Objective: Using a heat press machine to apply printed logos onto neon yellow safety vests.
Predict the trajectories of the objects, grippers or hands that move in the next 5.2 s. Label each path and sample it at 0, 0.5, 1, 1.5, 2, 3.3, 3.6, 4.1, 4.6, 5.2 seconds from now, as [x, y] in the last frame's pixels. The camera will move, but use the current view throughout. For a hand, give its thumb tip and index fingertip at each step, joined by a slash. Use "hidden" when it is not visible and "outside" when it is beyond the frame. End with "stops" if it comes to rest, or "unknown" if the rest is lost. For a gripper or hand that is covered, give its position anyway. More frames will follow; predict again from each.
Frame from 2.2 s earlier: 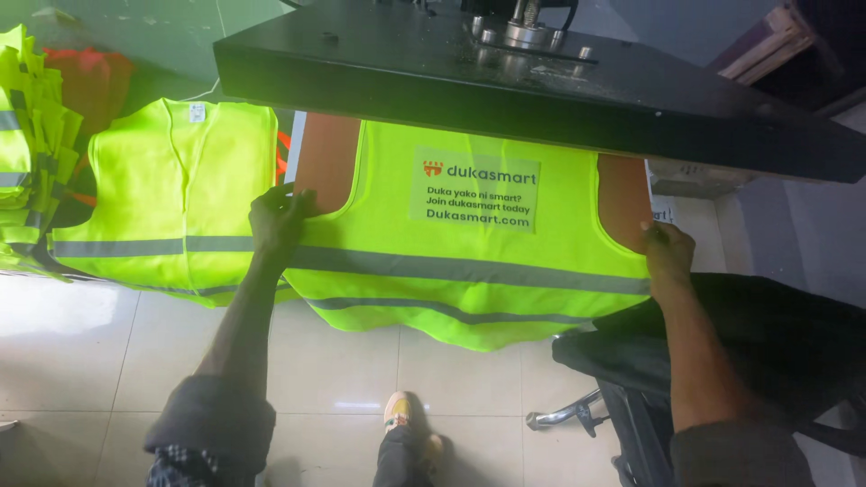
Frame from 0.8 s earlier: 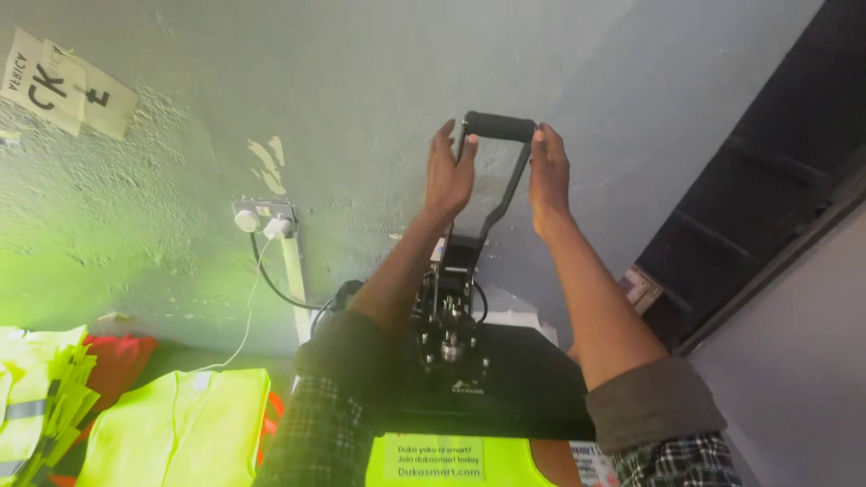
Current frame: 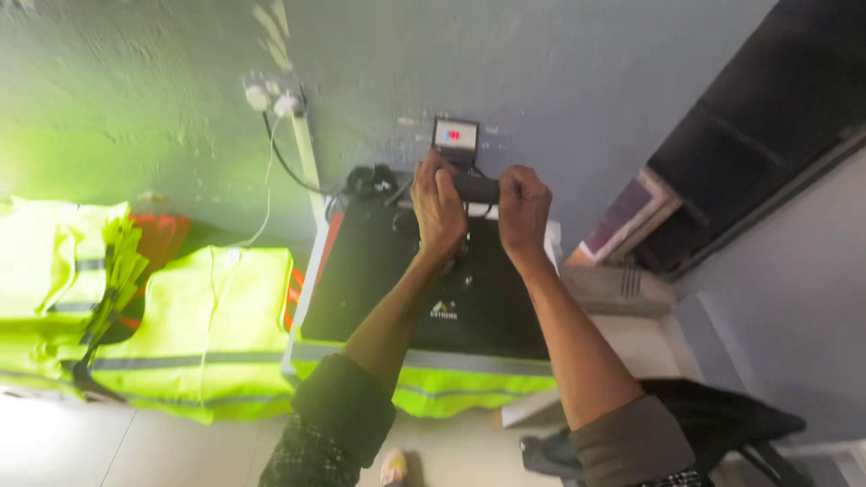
left hand: [443, 171]/[451, 173] [446, 271]/[408, 252] [437, 292]/[427, 297] [429, 279]/[431, 288] [422, 280]/[427, 292] [429, 275]/[430, 304] [421, 272]/[427, 300] [420, 273]/[430, 301] [422, 274]/[426, 299] [428, 288]/[423, 285]
right hand: [512, 172]/[503, 192] [467, 300]/[465, 312] [453, 283]/[453, 289] [467, 283]/[467, 291] [465, 286]/[458, 299] stops

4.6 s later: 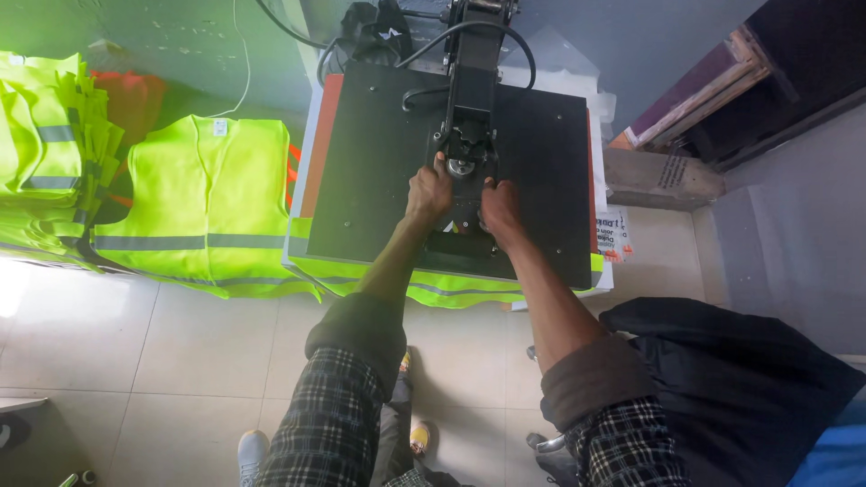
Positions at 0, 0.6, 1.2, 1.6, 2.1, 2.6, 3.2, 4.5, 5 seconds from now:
left hand: [439, 152]/[444, 183] [447, 170]/[440, 166] [439, 148]/[448, 184] [440, 174]/[435, 152] [446, 146]/[441, 181] [447, 150]/[437, 177] [443, 188]/[444, 155] [440, 170]/[425, 145] [445, 153]/[436, 174]
right hand: [489, 180]/[487, 192] [489, 176]/[483, 189] [489, 175]/[483, 187] [486, 177]/[485, 188] [482, 167]/[477, 192] stops

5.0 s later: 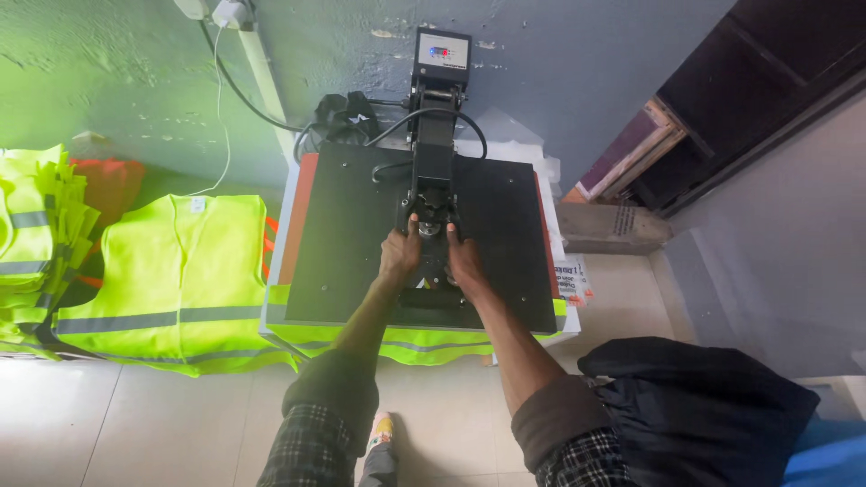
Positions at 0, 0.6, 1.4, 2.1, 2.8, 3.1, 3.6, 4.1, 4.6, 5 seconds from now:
neon yellow safety vest with large dukasmart print: [430, 346] [430, 346] [430, 346] [430, 346] [430, 346] [430, 346] [430, 346] [430, 346] [430, 346] [425, 303]
black heat press top plate with lever handle: [426, 238] [426, 239] [426, 240] [419, 224] [431, 136] [435, 131] [447, 184] stops
red-brown sliding lower platen: [296, 221] [296, 221] [296, 221] [296, 221] [296, 221] [296, 221] [296, 221] [423, 259] [421, 275] [420, 275]
left hand: [417, 220]/[410, 240] [437, 199]/[416, 233] [432, 207]/[423, 216] [413, 192]/[419, 220] outside outside [205, 208]/[222, 204] [302, 285]/[293, 293] [297, 311]/[273, 311] [382, 307]/[370, 277]
right hand: [449, 226]/[448, 249] [434, 195]/[446, 228] [440, 200]/[449, 220] [476, 188]/[472, 234] outside outside [586, 233]/[571, 236] [549, 293]/[563, 284] [563, 313]/[560, 301] [513, 403]/[529, 410]

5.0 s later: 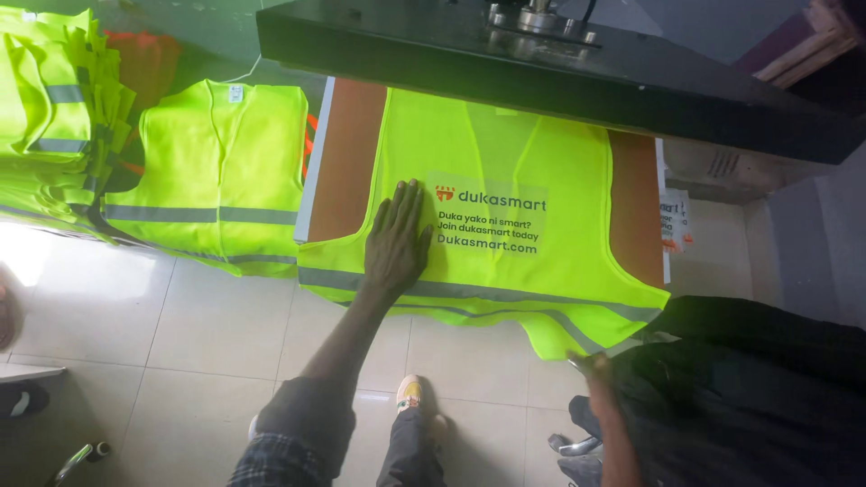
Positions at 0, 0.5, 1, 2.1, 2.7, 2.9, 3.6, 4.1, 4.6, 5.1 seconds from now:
neon yellow safety vest with large dukasmart print: [480, 227] [481, 230] [480, 212] [482, 217] [480, 221] [481, 218] [482, 223] [490, 261] [356, 323] [190, 240]
left hand: [431, 225]/[419, 187] [432, 228]/[421, 192] [423, 233]/[421, 194] [431, 230]/[419, 192] [426, 232]/[419, 193] [428, 235]/[418, 195] [371, 259]/[357, 230] [349, 307]/[338, 267] [82, 278]/[115, 271] outside
right hand: [567, 352]/[584, 362] [525, 275]/[547, 259] [456, 237]/[449, 211] [473, 268]/[462, 244] [460, 253]/[454, 227] [440, 274]/[429, 245] [607, 294]/[620, 283] [647, 377]/[674, 322] [610, 427]/[584, 402] [320, 299]/[322, 242]

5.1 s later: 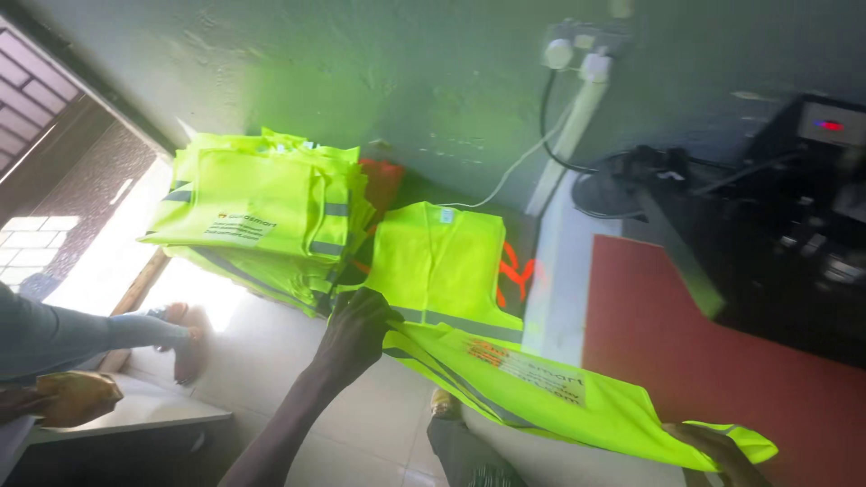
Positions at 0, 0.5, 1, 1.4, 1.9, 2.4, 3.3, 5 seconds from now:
neon yellow safety vest with large dukasmart print: [534, 392] [349, 217] [230, 152] [252, 205] [271, 208] stops
plain neon yellow safety vest: [436, 271] [436, 271] [436, 271] [436, 271] [436, 271] [437, 270] [423, 276] outside
left hand: [387, 323]/[400, 323] [239, 179]/[247, 174] [116, 142]/[128, 145] [191, 225]/[206, 216] [371, 245]/[379, 236] [394, 208]/[397, 209] [383, 247]/[401, 246] outside
right hand: outside/[679, 430] [445, 218]/[437, 205] [301, 183]/[293, 170] [301, 256]/[301, 239] [427, 269]/[425, 266] [500, 215]/[502, 214] [460, 278]/[457, 283] outside

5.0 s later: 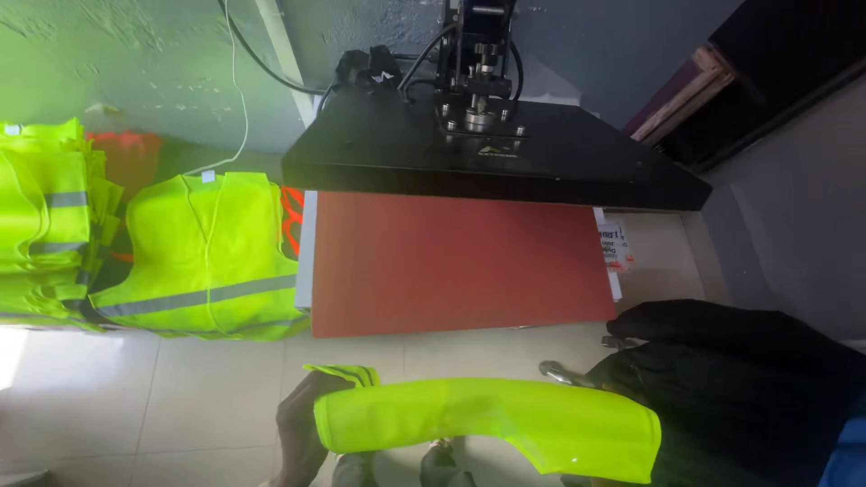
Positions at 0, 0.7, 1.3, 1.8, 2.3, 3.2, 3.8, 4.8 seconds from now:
plain neon yellow safety vest: [487, 422] [459, 273] [463, 268] [458, 272] [461, 267] [478, 281] stops
left hand: [359, 396]/[356, 385] [372, 226]/[360, 220] [335, 265]/[316, 263] [353, 294]/[337, 288] [371, 272]/[356, 276] [534, 320]/[542, 307] [648, 227]/[648, 215] [624, 244]/[628, 238]
right hand: [613, 330]/[608, 324] [534, 225]/[545, 220] [598, 251]/[601, 249] [554, 281]/[577, 272] [545, 262]/[565, 263] [567, 310]/[562, 302] [647, 226]/[647, 217] [667, 248]/[680, 232]

